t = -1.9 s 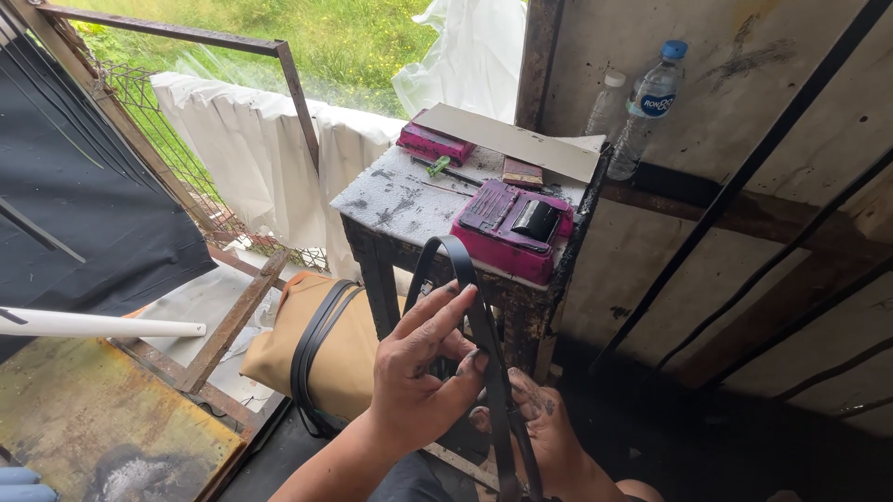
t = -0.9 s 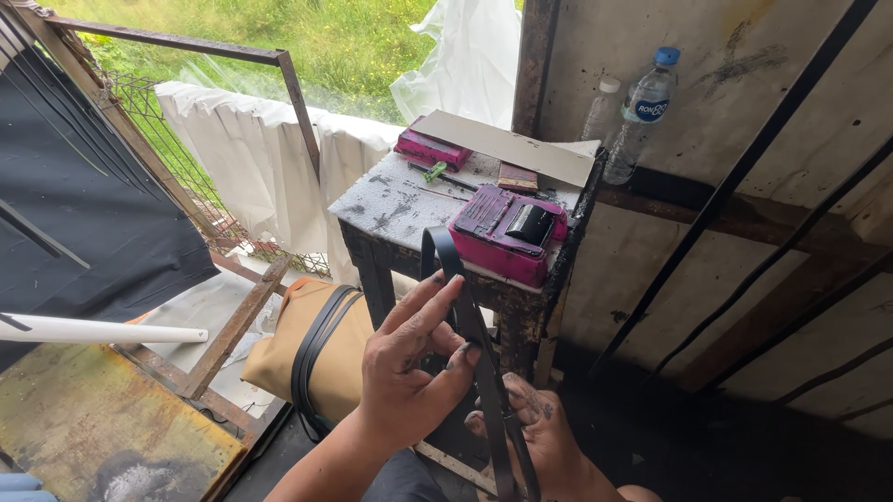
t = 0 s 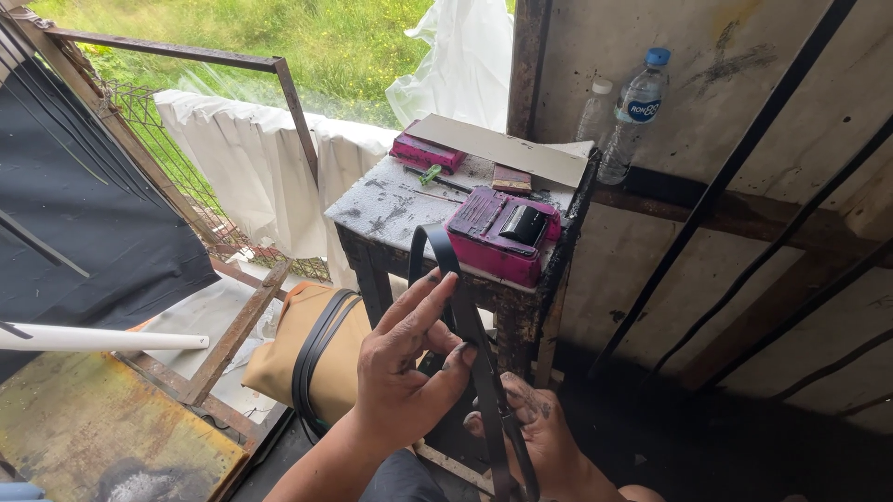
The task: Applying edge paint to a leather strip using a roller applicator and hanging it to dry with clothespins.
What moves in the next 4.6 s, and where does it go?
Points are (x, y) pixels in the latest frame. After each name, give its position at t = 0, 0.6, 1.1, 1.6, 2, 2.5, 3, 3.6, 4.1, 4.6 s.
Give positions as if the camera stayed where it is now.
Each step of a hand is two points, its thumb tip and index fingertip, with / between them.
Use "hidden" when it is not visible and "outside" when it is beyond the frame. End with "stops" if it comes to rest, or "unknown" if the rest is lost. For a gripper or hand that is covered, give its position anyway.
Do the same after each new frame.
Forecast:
black leather strip: (465, 312) (477, 319) (470, 317) (482, 326) (468, 333) (469, 340) (457, 355) (455, 362) (456, 361) (440, 328)
black-handled scissors: (507, 409) (511, 410) (504, 404) (512, 408) (502, 408) (502, 414) (492, 415) (482, 404) (485, 390) (524, 399)
left hand: (465, 347)/(449, 282) (476, 357)/(465, 294) (464, 340)/(452, 277) (474, 352)/(468, 294) (458, 339)/(448, 279) (457, 356)/(448, 296) (444, 355)/(431, 295) (440, 352)/(431, 308) (448, 357)/(437, 303) (440, 355)/(423, 304)
right hand: (470, 418)/(481, 420) (473, 413)/(469, 398) (469, 417)/(475, 411) (472, 410)/(476, 412) (475, 430)/(468, 412) (468, 419)/(474, 426) (471, 428)/(461, 433) (464, 424)/(455, 420) (467, 410)/(461, 417) (474, 425)/(478, 420)

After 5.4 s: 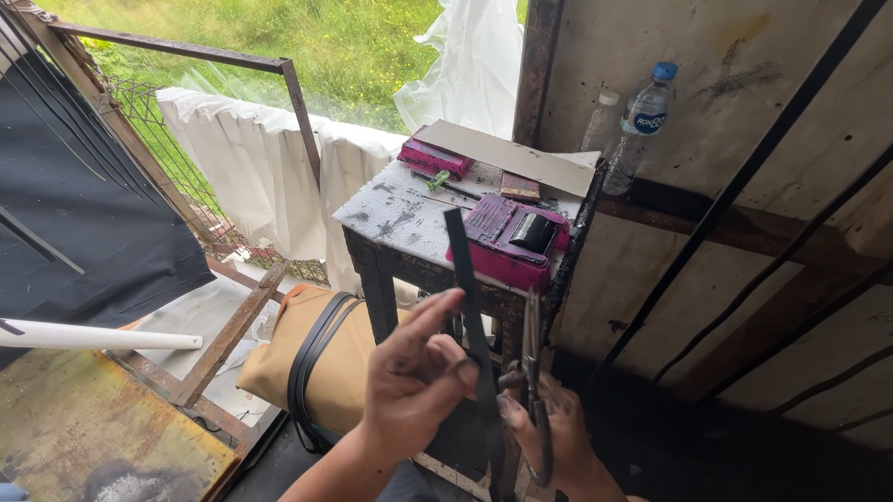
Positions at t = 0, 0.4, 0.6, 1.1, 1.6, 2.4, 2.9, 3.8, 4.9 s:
black leather strip: (479, 351) (501, 370) (507, 377) (506, 384) (512, 393) (515, 401) (518, 410) hidden hidden
black-handled scissors: (532, 388) (520, 412) (524, 416) (525, 417) (528, 415) (530, 408) (533, 406) (630, 444) outside
left hand: (471, 368)/(451, 298) (492, 370)/(478, 314) (494, 372)/(484, 316) (494, 374)/(487, 321) (502, 391)/(495, 333) (504, 384)/(502, 335) (506, 398)/(505, 344) (412, 382)/(414, 366) (482, 470)/(473, 459)
right hand: (507, 401)/(501, 387) (470, 413)/(457, 358) (480, 416)/(472, 372) (486, 418)/(492, 416) (497, 409)/(484, 394) (499, 407)/(488, 390) (504, 403)/(498, 401) (572, 440)/(582, 445) outside

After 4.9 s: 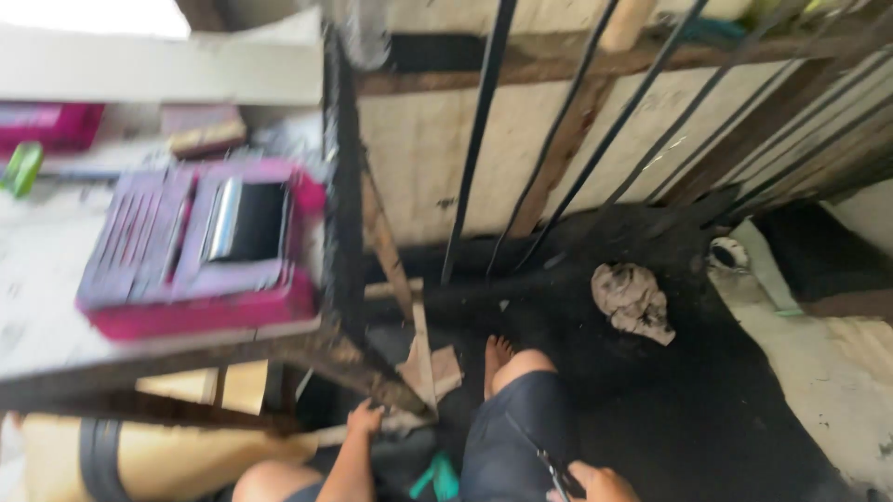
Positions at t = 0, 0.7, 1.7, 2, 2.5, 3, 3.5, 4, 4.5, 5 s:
black leather strip: hidden hidden (270, 493) (277, 481) (243, 479) (180, 487) (180, 481) (171, 494) outside (385, 480)
black-handled scissors: (554, 470) hidden (410, 444) (430, 450) (467, 159) (195, 49) (204, 61) stops
left hand: (389, 401)/(377, 394) (368, 395)/(343, 396) (238, 454)/(230, 452) (246, 441)/(236, 438) (222, 476)/(213, 459) (195, 495)/(189, 472) outside/(206, 496) outside outside unknown

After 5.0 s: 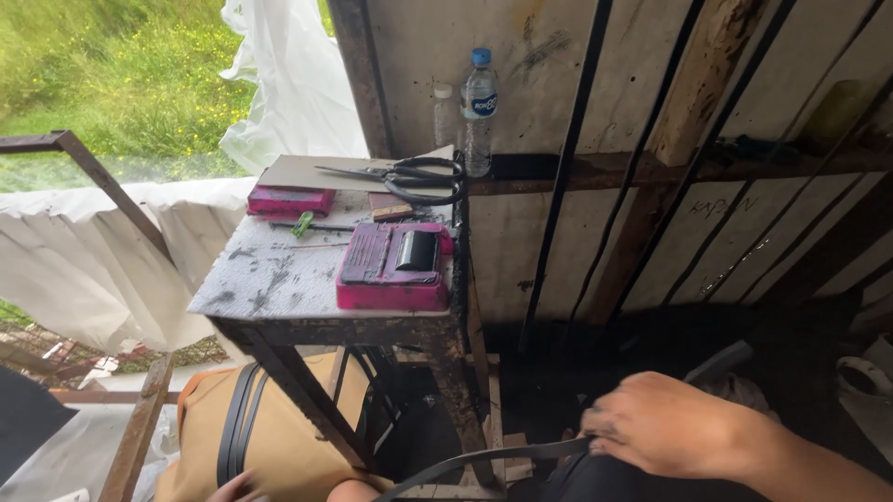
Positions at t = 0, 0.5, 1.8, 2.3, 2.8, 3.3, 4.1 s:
black leather strip: (467, 459) (424, 358) (208, 222) (308, 234) (312, 229) (330, 239) (408, 239)
right hand: (590, 450)/(602, 447) (501, 337)/(484, 324) (407, 226)/(401, 219) (405, 224)/(395, 227) (406, 225)/(394, 229) (415, 233)/(406, 238) (495, 231)/(483, 235)

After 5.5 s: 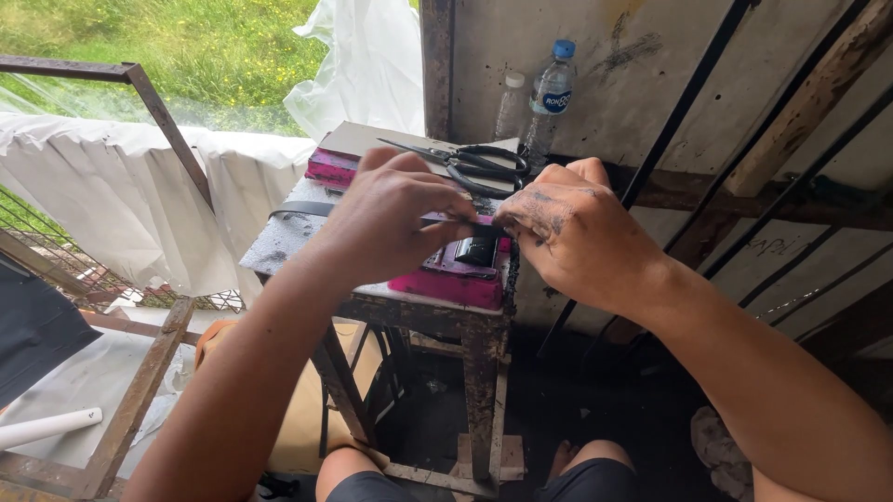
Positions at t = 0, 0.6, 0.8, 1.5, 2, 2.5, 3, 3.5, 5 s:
black leather strip: (477, 229) (417, 230) (433, 233) (513, 241) (513, 238) (443, 225) (426, 227) (487, 237) (469, 232)
left hand: (473, 236)/(474, 219) (379, 231)/(383, 220) (398, 234)/(397, 227) (480, 243)/(482, 236) (498, 243)/(499, 232) (392, 225)/(398, 208) (366, 223)/(371, 213) (432, 233)/(433, 225) (428, 237)/(425, 220)
right hand: (516, 224)/(494, 226) (500, 232)/(477, 235) (520, 232)/(492, 237) (604, 246)/(579, 247) (544, 244)/(530, 232) (538, 223)/(503, 230) (522, 229)/(491, 230) (584, 243)/(556, 239) (535, 234)/(518, 234)

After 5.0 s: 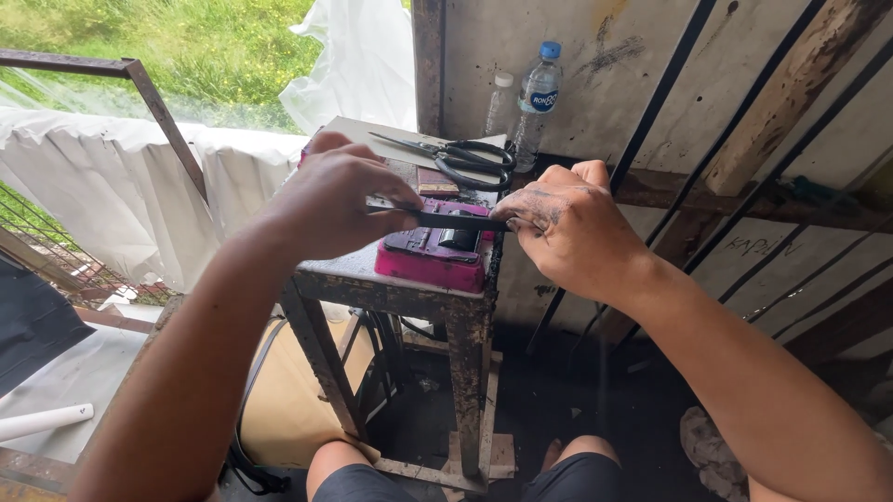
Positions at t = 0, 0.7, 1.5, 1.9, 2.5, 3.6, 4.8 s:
black leather strip: (455, 220) (423, 215) (520, 235) (537, 242) (541, 244) (443, 219) (509, 234)
left hand: (416, 224)/(413, 208) (363, 205)/(366, 197) (461, 230)/(459, 223) (492, 227)/(484, 219) (526, 237)/(514, 223) (389, 201)/(384, 196) (455, 227)/(454, 222)
right hand: (519, 223)/(502, 223) (500, 221)/(481, 221) (598, 242)/(572, 237) (607, 249)/(589, 239) (599, 247)/(560, 247) (513, 235)/(495, 225) (585, 248)/(560, 241)

